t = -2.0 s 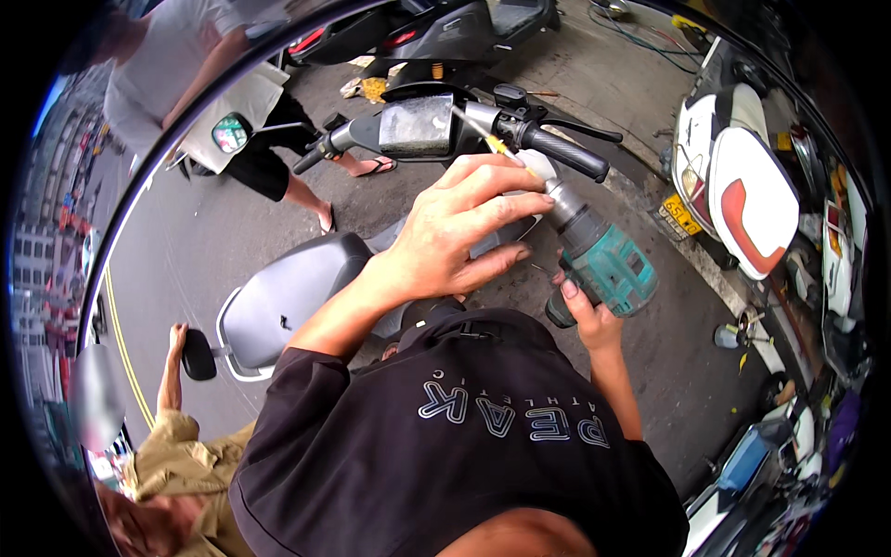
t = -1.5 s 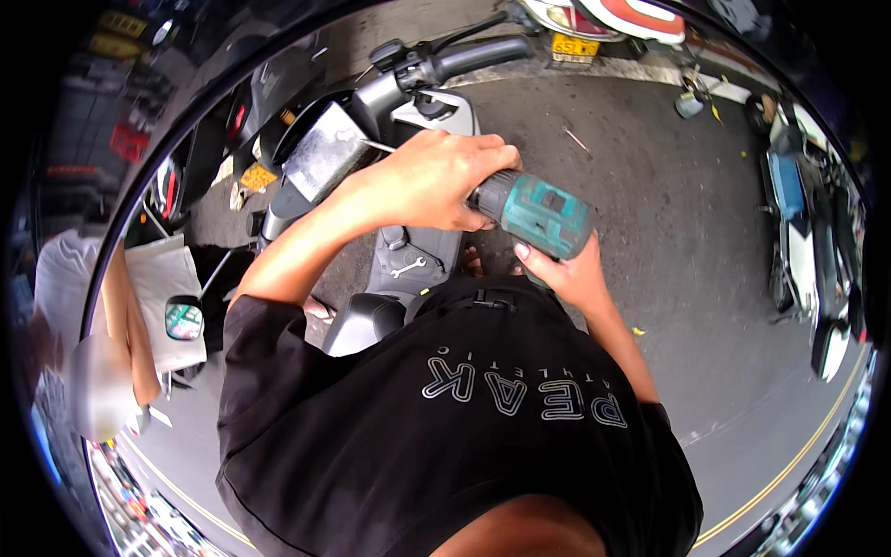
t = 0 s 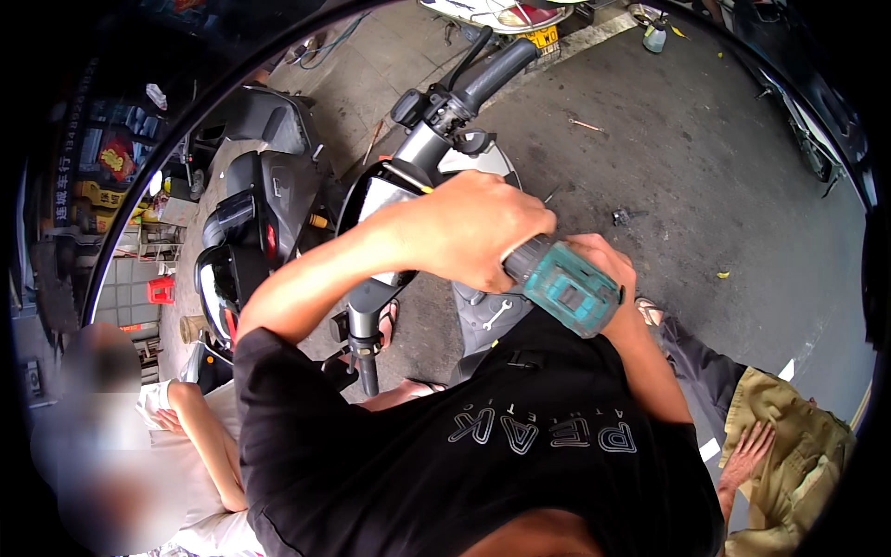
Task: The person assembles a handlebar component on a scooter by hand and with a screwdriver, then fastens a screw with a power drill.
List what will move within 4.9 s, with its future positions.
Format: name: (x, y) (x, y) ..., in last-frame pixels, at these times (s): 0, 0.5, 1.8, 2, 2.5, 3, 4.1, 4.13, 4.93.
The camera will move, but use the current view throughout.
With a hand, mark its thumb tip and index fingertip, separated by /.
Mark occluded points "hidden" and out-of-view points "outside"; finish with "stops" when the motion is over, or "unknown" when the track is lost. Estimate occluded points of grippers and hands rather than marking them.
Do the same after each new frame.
teal cordless drill: (562, 283) (560, 274) (535, 265) (555, 256) (550, 267) (542, 278) (536, 258) (536, 258) (549, 261)
left hand: (496, 272)/(528, 239) (528, 246)/(563, 226) (394, 78)/(399, 60) (413, 59)/(432, 72) (425, 71)/(438, 80) (419, 77)/(432, 77) (426, 71)/(442, 77) (425, 70)/(441, 78) (420, 69)/(434, 73)
right hand: (553, 285)/(564, 251) (539, 284)/(564, 244) (546, 268)/(556, 219) (547, 270)/(562, 216) (525, 277)/(548, 231) (527, 277)/(549, 230) (525, 272)/(551, 232) (526, 271)/(553, 232) (537, 273)/(556, 235)

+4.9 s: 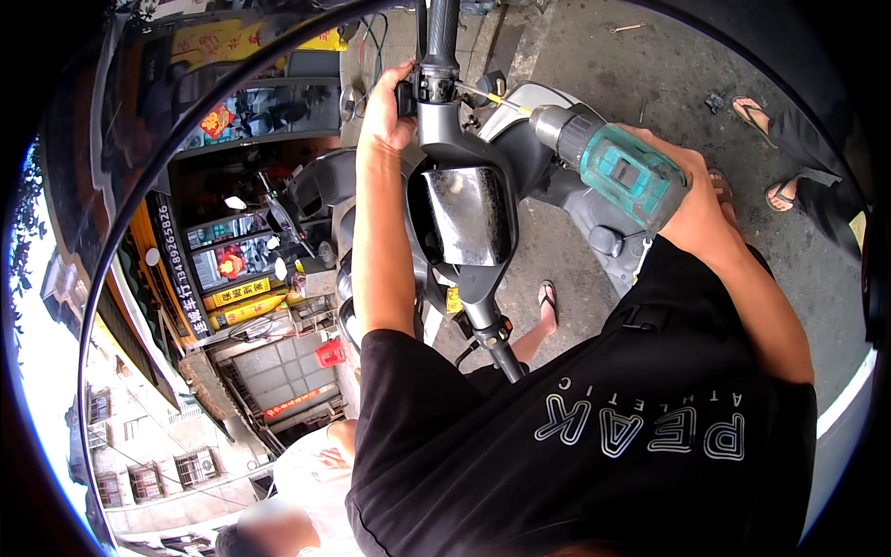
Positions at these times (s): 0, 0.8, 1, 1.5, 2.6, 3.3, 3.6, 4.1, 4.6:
teal cordless drill: (620, 168) (610, 164) (608, 164) (608, 164) (590, 181) (589, 184) (692, 223) (707, 207) (642, 210)
left hand: (404, 65)/(422, 59) (405, 66)/(424, 59) (405, 67)/(424, 60) (404, 65)/(423, 59) (402, 70)/(421, 61) (403, 68)/(420, 59) (396, 62)/(414, 58) (654, 196)/(669, 203) (613, 205)/(636, 199)
right hand: (615, 189)/(609, 134) (607, 188)/(604, 130) (605, 190)/(602, 132) (606, 186)/(601, 132) (604, 197)/(592, 129) (628, 171)/(595, 128) (699, 214)/(686, 157) (711, 235)/(711, 198) (674, 227)/(670, 197)

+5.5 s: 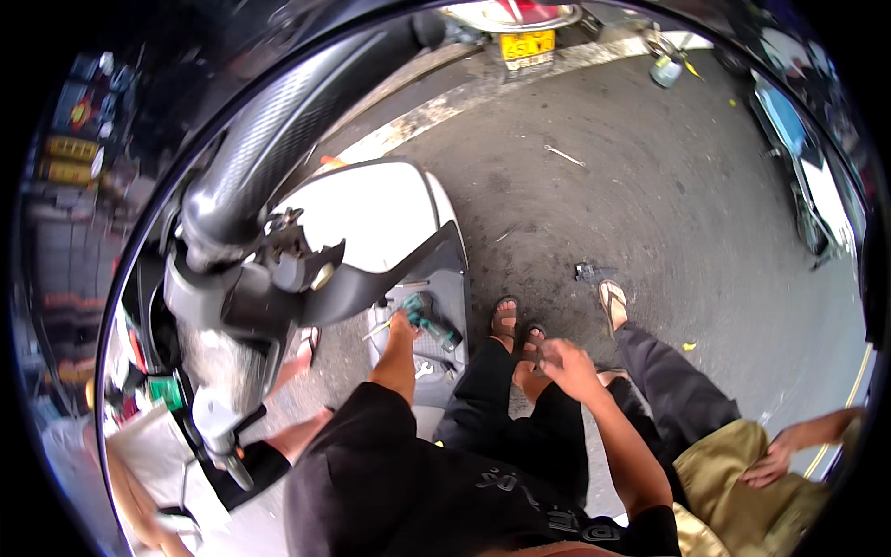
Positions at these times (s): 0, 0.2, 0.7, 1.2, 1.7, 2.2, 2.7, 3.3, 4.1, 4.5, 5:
black handlebar switch housing with buttons: (290, 262) (290, 262) (290, 262) (290, 262) (290, 262) (290, 262) (290, 262) (295, 179) (297, 184) (289, 211) (300, 201)
left hand: (402, 305)/(407, 307) (427, 300)/(424, 296) (226, 314)/(194, 288) (222, 228)/(134, 177) (210, 204)/(128, 157) (209, 201)/(131, 161) (208, 205)/(132, 167) (360, 309)/(282, 284) (244, 172)/(249, 130) (239, 184)/(252, 158) (246, 193)/(268, 145)
right hand: (542, 363)/(546, 348) (541, 243)/(538, 219) (326, 151)/(254, 106) (279, 49)/outside (310, 85)/(214, 1) (214, 131)/(132, 113) (214, 129)/(126, 126) (334, 197)/(301, 110) (331, 181)/(299, 145) (328, 183)/(292, 196) (315, 235)/(264, 168)

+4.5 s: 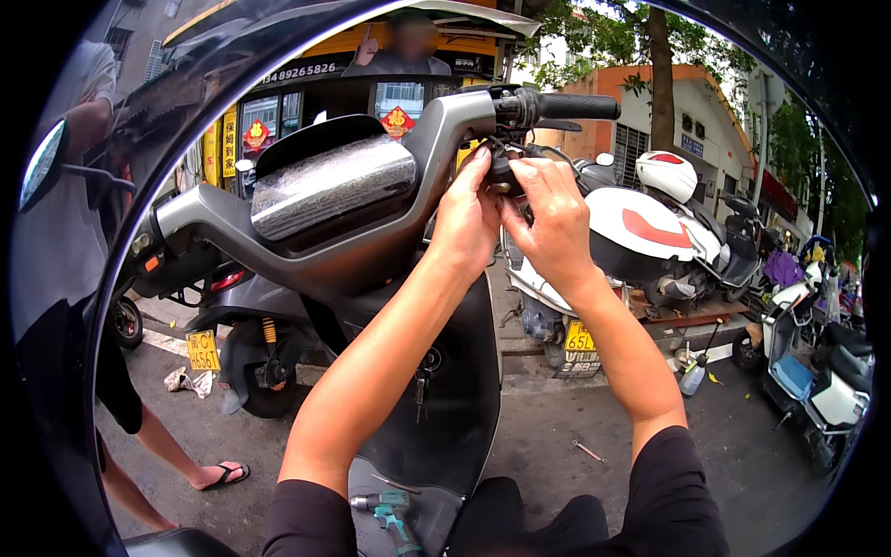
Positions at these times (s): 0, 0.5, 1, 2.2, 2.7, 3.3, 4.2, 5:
black handlebar switch housing with buttons: (505, 170) (512, 174) (520, 161) (531, 125) (527, 119) (517, 160) (524, 154) (504, 168)
left hand: (483, 150)/(504, 145) (482, 155)/(512, 150) (485, 150)/(512, 143) (522, 146)/(523, 135) (517, 142)/(523, 135) (514, 162)/(503, 142) (495, 167)/(505, 146) (478, 155)/(496, 141)
right hand: (511, 201)/(516, 163) (495, 204)/(506, 151) (503, 183)/(506, 144) (545, 132)/(554, 109) (545, 124)/(555, 102) (537, 176)/(547, 164) (542, 140)/(546, 129) (511, 192)/(515, 167)

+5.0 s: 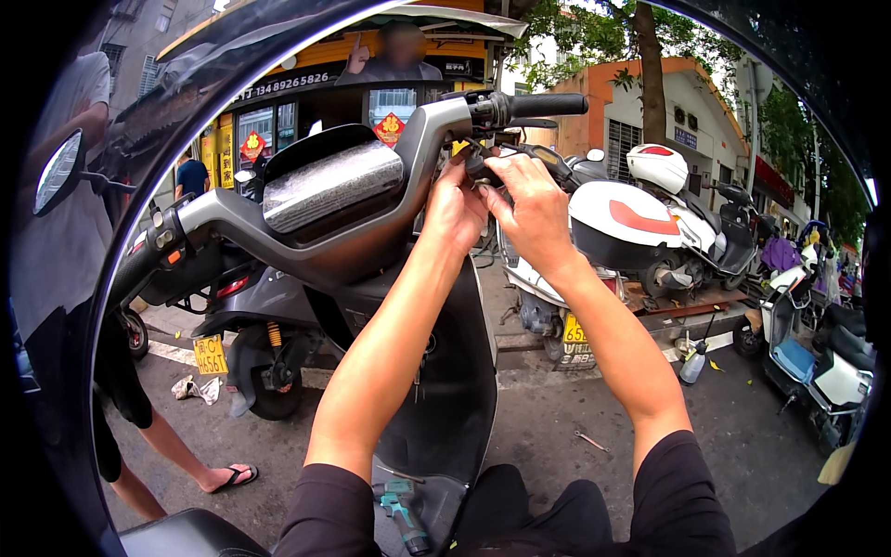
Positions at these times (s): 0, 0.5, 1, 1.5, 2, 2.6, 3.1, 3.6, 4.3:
black handlebar switch housing with buttons: (483, 166) (491, 167) (492, 170) (493, 170) (493, 169) (504, 133) (498, 117) (498, 120) (497, 138)
left hand: (461, 156)/(477, 142) (469, 148)/(483, 143) (470, 148)/(475, 142) (472, 149)/(473, 139) (472, 144)/(474, 132) (489, 148)/(499, 138) (493, 219)/(488, 189) (433, 130)/(432, 83) (453, 146)/(447, 93)
right hand: (490, 187)/(492, 164) (494, 145)/(493, 152) (480, 137)/(489, 149) (478, 131)/(483, 150) (475, 130)/(482, 143) (520, 146)/(525, 119) (503, 136)/(515, 101) (499, 149)/(513, 104) (495, 161)/(515, 127)

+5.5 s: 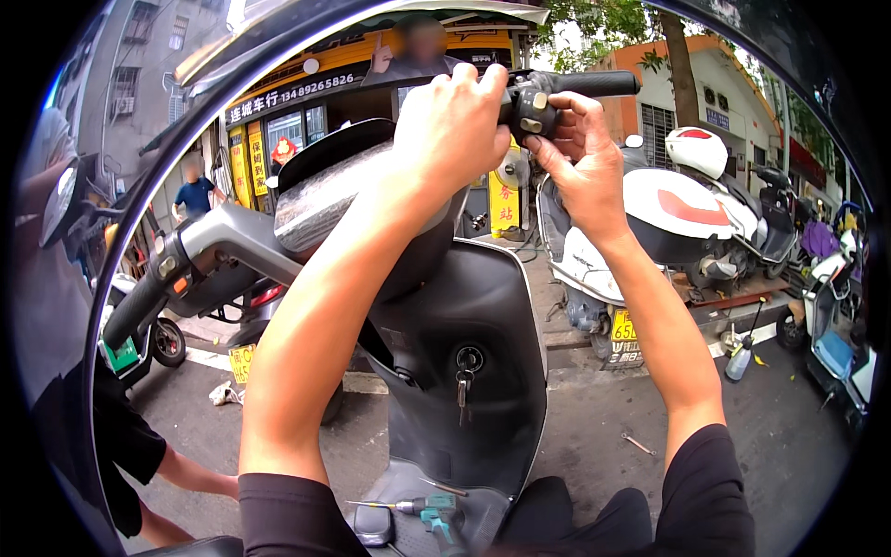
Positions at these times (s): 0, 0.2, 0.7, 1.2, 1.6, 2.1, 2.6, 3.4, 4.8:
left hand: (496, 127)/(490, 75) (495, 126)/(480, 90) (498, 125)/(484, 80) (526, 145)/(490, 87) (518, 134)/(489, 86) (503, 133)/(486, 86) (501, 124)/(488, 81) (500, 125)/(482, 89) (494, 119)/(480, 85)
right hand: (531, 140)/(551, 101) (536, 141)/(550, 99) (549, 139)/(542, 80) (550, 137)/(538, 79) (552, 132)/(535, 71) (547, 136)/(533, 72) (546, 132)/(532, 71) (545, 129)/(529, 67) (542, 125)/(515, 69)

